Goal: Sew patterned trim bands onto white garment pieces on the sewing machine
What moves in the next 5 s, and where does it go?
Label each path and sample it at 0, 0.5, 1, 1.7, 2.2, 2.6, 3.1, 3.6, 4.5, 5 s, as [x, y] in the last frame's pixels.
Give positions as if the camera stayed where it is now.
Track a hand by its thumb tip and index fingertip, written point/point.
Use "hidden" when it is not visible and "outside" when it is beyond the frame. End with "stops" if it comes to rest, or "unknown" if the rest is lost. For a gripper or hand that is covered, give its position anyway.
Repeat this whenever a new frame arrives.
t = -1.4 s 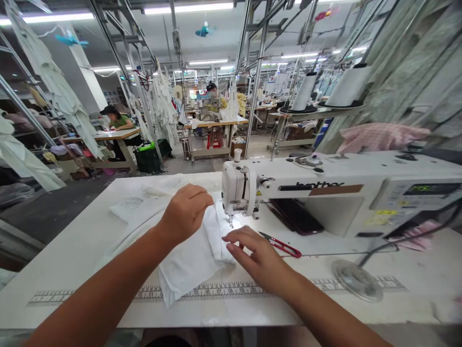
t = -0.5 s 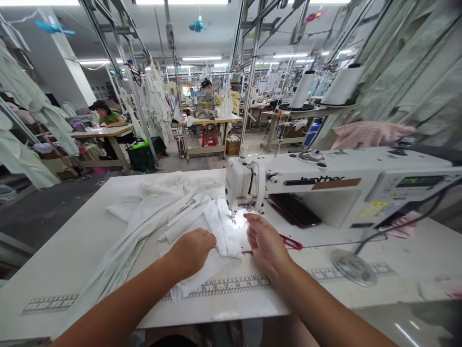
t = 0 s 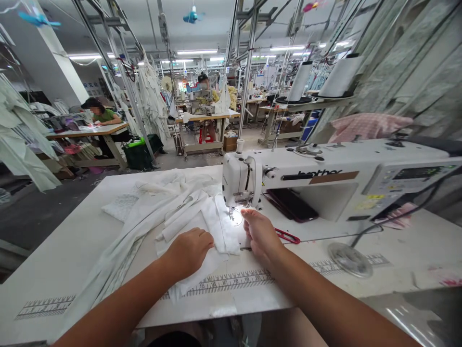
red thread snips: [285, 236] [285, 236] [285, 236] [278, 227] [254, 282] [247, 280] [245, 276] [291, 224] stops
white sewing thread: [242, 211] [233, 218] [246, 249] [235, 265] [227, 260] [227, 260] [227, 259] [232, 260] [234, 218] [236, 218]
left hand: [209, 241]/[209, 249] [212, 249]/[211, 255] [243, 248]/[244, 251] [232, 270]/[232, 274] [219, 271]/[223, 274] [220, 269]/[220, 276] [221, 269]/[222, 276] [230, 264]/[229, 270] [230, 215]/[227, 222] [235, 219]/[234, 223]
right hand: [239, 207]/[237, 208] [233, 211]/[233, 213] [250, 251]/[252, 264] [286, 236]/[271, 225] [251, 288]/[242, 287] [247, 286]/[248, 292] [254, 278]/[255, 290] [261, 239]/[256, 236] [243, 213]/[244, 223] [240, 214]/[243, 227]

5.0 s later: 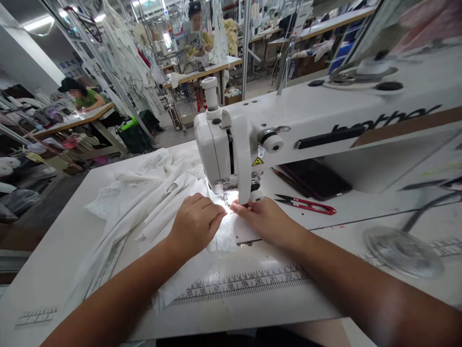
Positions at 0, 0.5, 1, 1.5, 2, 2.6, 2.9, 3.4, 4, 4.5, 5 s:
white sewing thread: [226, 209] [223, 202] [224, 202] [224, 200] [226, 202] [226, 234] [210, 215] [219, 200] stops
left hand: [224, 211]/[224, 215] [218, 201]/[214, 215] [217, 200]/[213, 215] [217, 197]/[213, 210] [221, 204]/[220, 206] [221, 235]/[223, 239] [203, 217]/[202, 223] [212, 202]/[215, 209] [216, 202]/[218, 208] stops
right hand: [231, 204]/[237, 219] [236, 199]/[241, 207] [234, 200]/[248, 207] [232, 199]/[235, 201] unknown

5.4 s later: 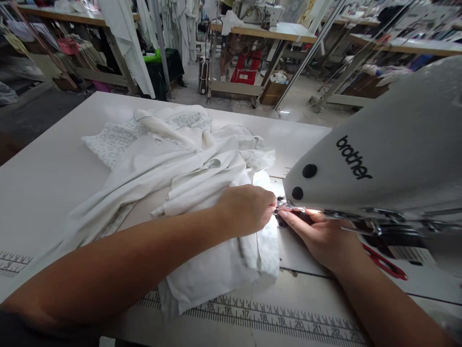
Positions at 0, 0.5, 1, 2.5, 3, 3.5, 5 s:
white garment with patterned trim: [177, 186] [177, 186] [177, 186] [177, 186] [180, 187] [187, 193] [177, 201]
left hand: [268, 206]/[265, 212] [267, 206]/[264, 213] [267, 206]/[265, 211] [272, 201]/[272, 206] [267, 230]/[269, 203] [268, 298]/[271, 297] [270, 249]/[272, 247]

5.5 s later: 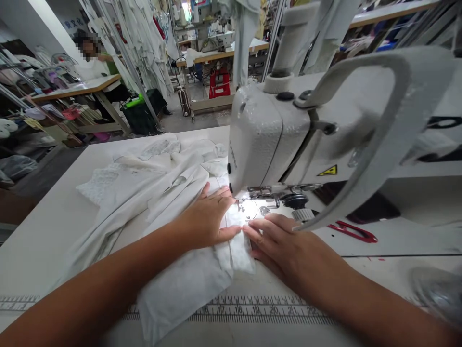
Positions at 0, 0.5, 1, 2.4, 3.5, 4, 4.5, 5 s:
white garment with patterned trim: [155, 210] [159, 205] [159, 206] [165, 196] [167, 199] [163, 199] [165, 194] [163, 193]
left hand: [239, 229]/[241, 209] [236, 218]/[242, 199] [240, 227]/[241, 222] [238, 224]/[239, 214] [242, 253]/[247, 256] [241, 251]/[248, 253] [241, 237]/[251, 232] [239, 233]/[251, 226]
right hand: [251, 247]/[243, 231] [254, 248]/[249, 244] [255, 243]/[251, 244] [258, 241]/[250, 234] [266, 256]/[253, 254] [265, 255]/[258, 260] [264, 238]/[253, 237] [269, 237]/[258, 238]

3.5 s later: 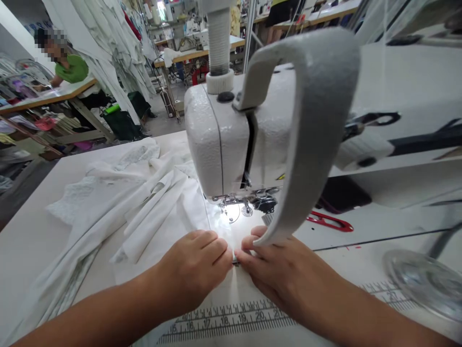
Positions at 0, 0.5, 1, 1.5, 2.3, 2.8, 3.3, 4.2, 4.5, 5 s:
white garment with patterned trim: [141, 212] [137, 213] [138, 207] [136, 206] [133, 212] [116, 233] [110, 254] [112, 251] [105, 254] [104, 254]
red thread snips: [325, 221] [325, 221] [325, 221] [325, 221] [325, 221] [296, 219] [309, 220] outside outside [213, 299]
left hand: [223, 261]/[229, 263] [221, 259]/[230, 259] [221, 244]/[231, 236] [219, 240]/[231, 231] [214, 228]/[225, 224] [194, 327]/[197, 248] [193, 306]/[191, 306] [188, 290]/[188, 302] [176, 287]/[177, 300] [205, 338]/[190, 320]
right hand: [246, 261]/[234, 260] [247, 259]/[240, 265] [245, 241]/[235, 241] [250, 239]/[240, 242] [242, 242]/[235, 239] [295, 229]/[285, 211] [315, 225]/[307, 214] outside outside [229, 282]/[225, 277]

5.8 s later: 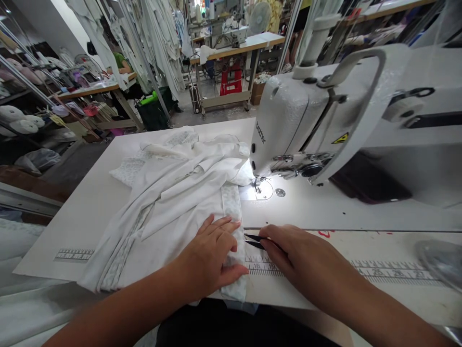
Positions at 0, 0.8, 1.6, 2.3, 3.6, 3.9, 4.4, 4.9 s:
red thread snips: [260, 242] [258, 243] [260, 241] [247, 216] [245, 218] [256, 222] [261, 258] [261, 276]
left hand: [246, 272]/[236, 257] [244, 271]/[236, 255] [235, 248]/[236, 254] [233, 249]/[233, 260] [232, 247]/[235, 260] [232, 248]/[237, 260] [231, 249]/[233, 260] [209, 223]/[219, 221]
right hand: [266, 240]/[262, 246] [263, 239]/[261, 246] [259, 246]/[256, 243] [244, 224]/[246, 214] [241, 222]/[242, 213] [251, 229]/[250, 221] [263, 260]/[261, 266] [261, 279]/[249, 267]

